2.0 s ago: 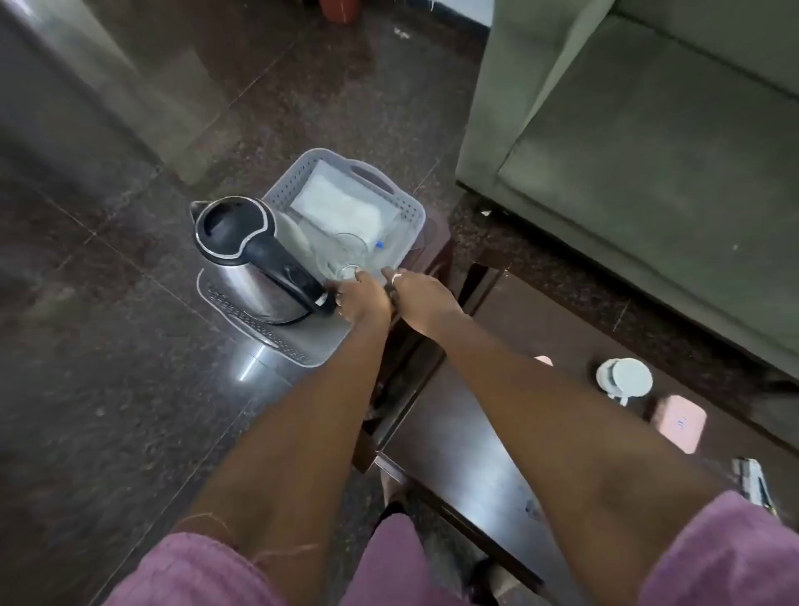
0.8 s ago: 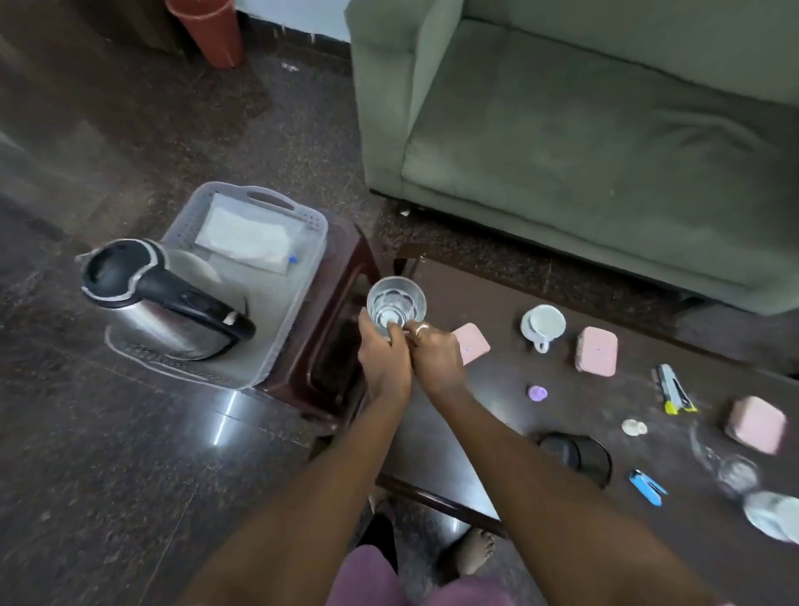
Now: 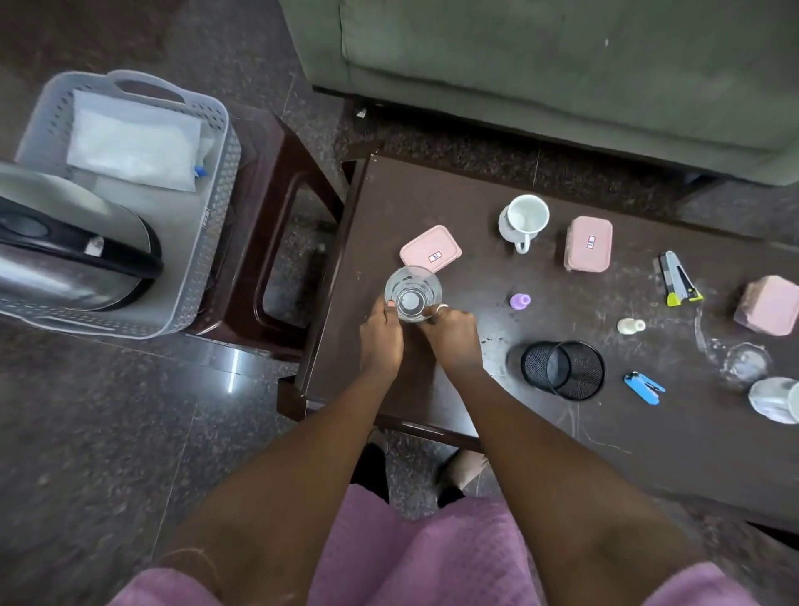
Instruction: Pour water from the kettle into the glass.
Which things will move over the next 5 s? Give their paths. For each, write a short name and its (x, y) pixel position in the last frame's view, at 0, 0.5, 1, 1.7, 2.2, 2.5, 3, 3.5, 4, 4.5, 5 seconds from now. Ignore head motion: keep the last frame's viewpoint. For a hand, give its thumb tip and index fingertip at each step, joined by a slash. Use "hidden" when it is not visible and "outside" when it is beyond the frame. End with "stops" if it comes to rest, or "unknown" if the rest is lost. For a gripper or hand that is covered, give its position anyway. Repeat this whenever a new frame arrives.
steel kettle with black handle: (69, 244) (69, 244) (69, 244) (54, 237) (24, 115) (258, 98) (492, 240) (500, 267) (496, 269) (497, 279) (501, 285)
left hand: (386, 302)/(390, 295) (344, 296)/(345, 278) (132, 316)/(95, 308) (145, 330)/(92, 313) (144, 327)/(123, 313) (222, 298)/(201, 263) (388, 308)/(355, 261) (426, 320)/(400, 258) (418, 325)/(398, 264) (416, 322)/(398, 263) (418, 322)/(387, 263)
right hand: (417, 315)/(426, 316) (424, 313)/(441, 257) (59, 259)/(115, 230) (23, 250)/(29, 238) outside (266, 90)/(289, 73) (538, 236)/(540, 211) (530, 267)/(535, 249) (508, 262)/(510, 245) stops

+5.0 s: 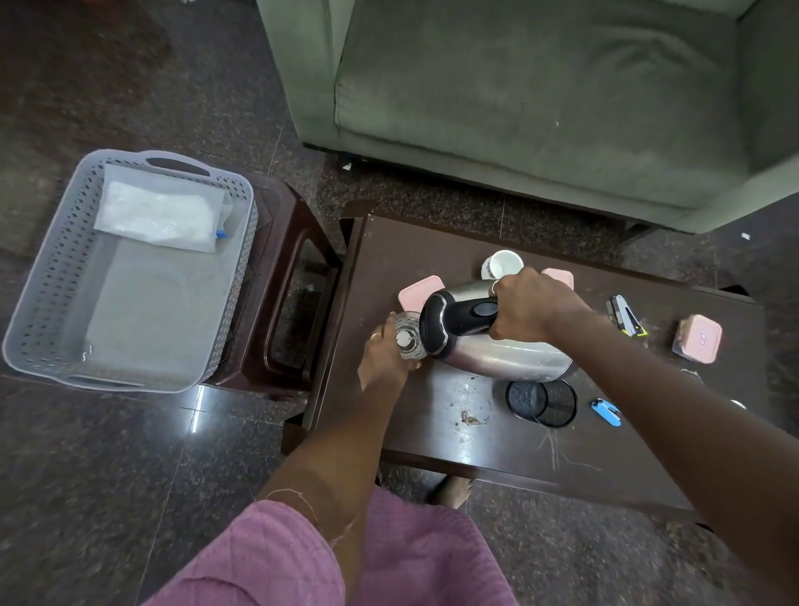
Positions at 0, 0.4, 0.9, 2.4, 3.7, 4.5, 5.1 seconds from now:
steel kettle with black handle: (491, 332) (488, 338) (492, 347) (496, 350) (490, 349) (489, 347) (493, 354)
right hand: (497, 322)/(499, 307) (495, 326)/(498, 309) (491, 326)/(496, 305) (486, 318)/(493, 296) (479, 312)/(480, 292) (474, 307)/(475, 290) (476, 313)/(480, 296)

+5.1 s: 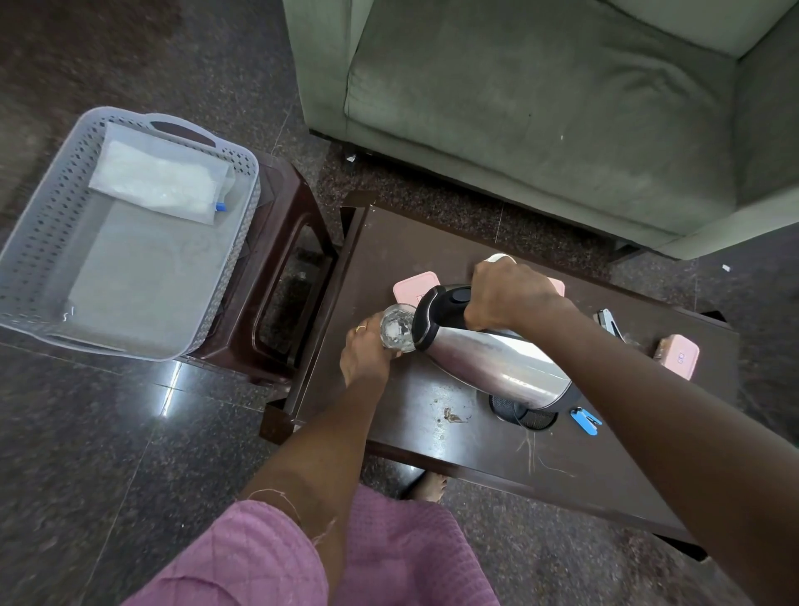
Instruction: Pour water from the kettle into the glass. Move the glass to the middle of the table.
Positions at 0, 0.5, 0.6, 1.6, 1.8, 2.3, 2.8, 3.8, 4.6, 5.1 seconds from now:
steel kettle with black handle: (487, 347) (487, 349) (487, 350) (492, 348) (494, 345) (470, 288) (268, 185) (163, 248) (101, 269) (101, 269)
left hand: (398, 351)/(386, 316) (398, 350)/(386, 314) (397, 349)/(386, 314) (398, 349)/(385, 317) (397, 349)/(384, 321) (353, 315)/(338, 297) (70, 324)/(36, 314) (94, 348)/(52, 326) (268, 325)/(263, 327) (366, 311)/(369, 307)
right hand: (473, 307)/(477, 291) (475, 309)/(477, 293) (475, 308)/(477, 293) (499, 319)/(506, 302) (512, 329)/(532, 318) (547, 324)/(556, 314) (298, 230)/(304, 208) (134, 280)/(151, 268) (363, 352)/(380, 299) (401, 360)/(397, 308)

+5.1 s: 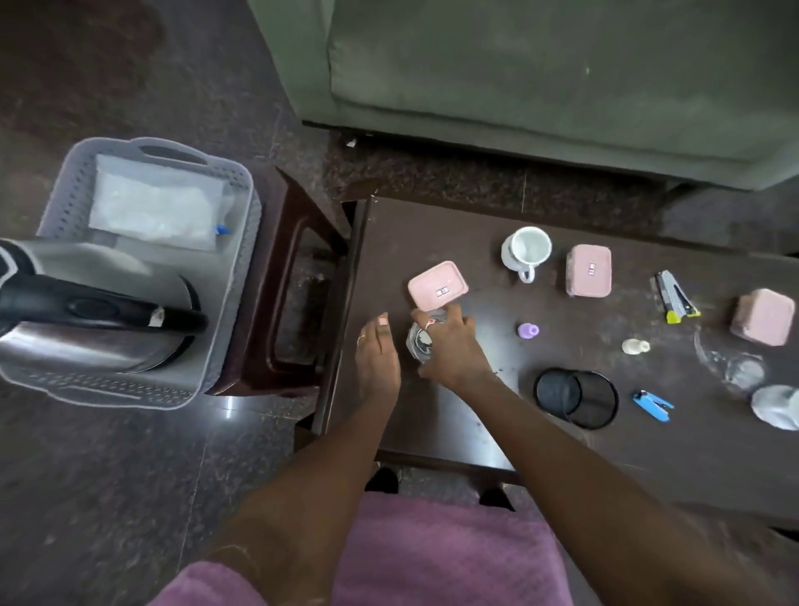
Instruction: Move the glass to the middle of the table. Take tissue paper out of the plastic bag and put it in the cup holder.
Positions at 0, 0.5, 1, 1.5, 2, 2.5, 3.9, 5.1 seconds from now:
clear drinking glass: (424, 340) (642, 303) (700, 278) (629, 260) (607, 260) (602, 259) (610, 265) (610, 265)
small pink lidded box: (589, 270) (589, 270) (585, 261) (532, 302) (531, 309) (534, 310) (535, 320) (535, 320)
plastic bag with blue zipper: (159, 204) (159, 204) (159, 204) (159, 204) (159, 204) (159, 204) (159, 204) (144, 190)
left hand: (378, 320)/(382, 314) (562, 296)/(559, 282) (608, 284)/(594, 244) (563, 323)/(524, 280) (559, 323)/(520, 285) (569, 322)/(525, 281) (471, 273)/(448, 253) (149, 224)/(170, 228)
right hand: (424, 368)/(413, 311) (615, 329)/(627, 260) (675, 301)/(686, 240) (607, 284)/(618, 227) (588, 282)/(602, 231) (588, 286)/(598, 235) (503, 223)/(512, 197) (186, 194)/(181, 184)

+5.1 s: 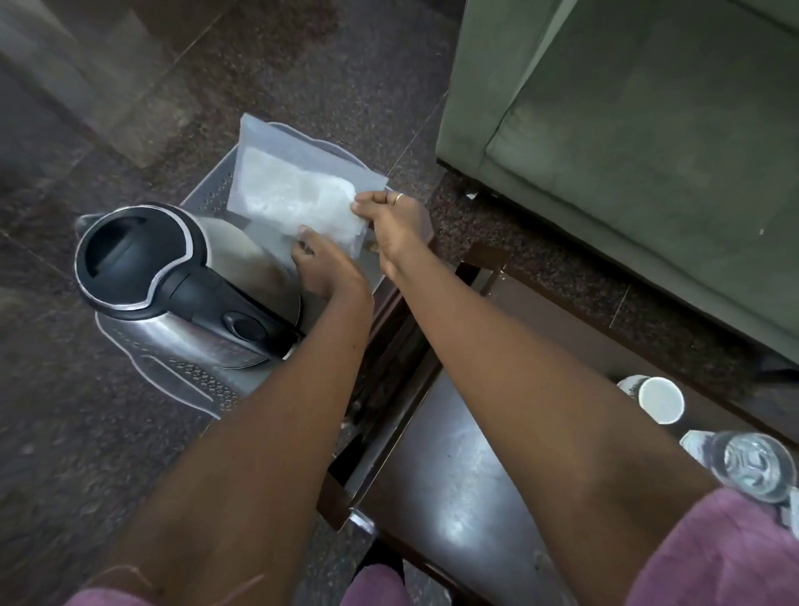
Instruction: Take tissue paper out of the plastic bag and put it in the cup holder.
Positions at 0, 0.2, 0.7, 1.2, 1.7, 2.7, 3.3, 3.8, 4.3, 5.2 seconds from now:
plastic bag with blue zipper: (303, 187) (356, 167) (582, 314) (666, 436) (667, 478) (664, 495) (669, 514) (660, 506) (680, 532) (788, 544)
white tissue paper: (300, 197) (350, 179) (566, 322) (607, 417) (650, 515) hidden (644, 548) (651, 543) (667, 568) (785, 520)
left hand: (301, 229)/(312, 235) (315, 219)/(331, 214) (531, 311)/(510, 283) (575, 357)/(583, 363) (591, 395)/(608, 396) (676, 440)/(676, 429) (575, 400)/(579, 396) (630, 389)/(608, 363) (635, 437)/(622, 435) (707, 441)/(703, 437)
right hand: (351, 215)/(354, 206) (398, 202)/(410, 186) (655, 296)/(638, 304) (658, 454)/(715, 366) (664, 434)/(697, 390) (691, 443)/(689, 430) (732, 463)/(749, 479) (712, 452)/(701, 441) (738, 484)/(729, 440) (661, 464)/(642, 459)

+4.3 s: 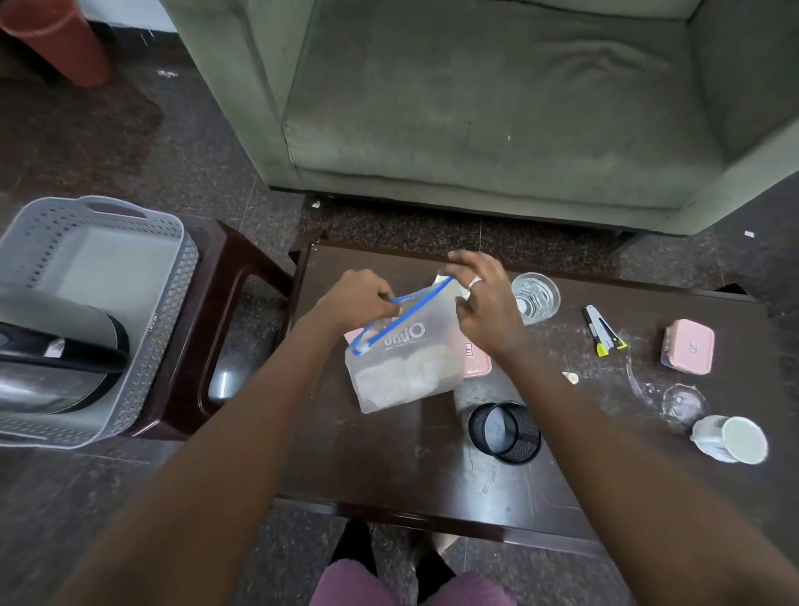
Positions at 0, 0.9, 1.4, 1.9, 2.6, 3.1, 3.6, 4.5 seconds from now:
plastic bag with blue zipper: (407, 349) (434, 310) (421, 324) (480, 322) (464, 304) (483, 327) stops
white tissue paper: (407, 377) (423, 297) hidden hidden (534, 313) (575, 414) (530, 432) (498, 416)
left hand: (396, 308)/(391, 312) (409, 279)/(410, 279) (424, 298)/(425, 298) (451, 285)/(445, 287) (458, 268)/(450, 277) (486, 305)/(478, 311) (491, 314)/(483, 320) (491, 316)/(483, 321)
right hand: (467, 304)/(444, 276) (417, 318)/(418, 324) unknown

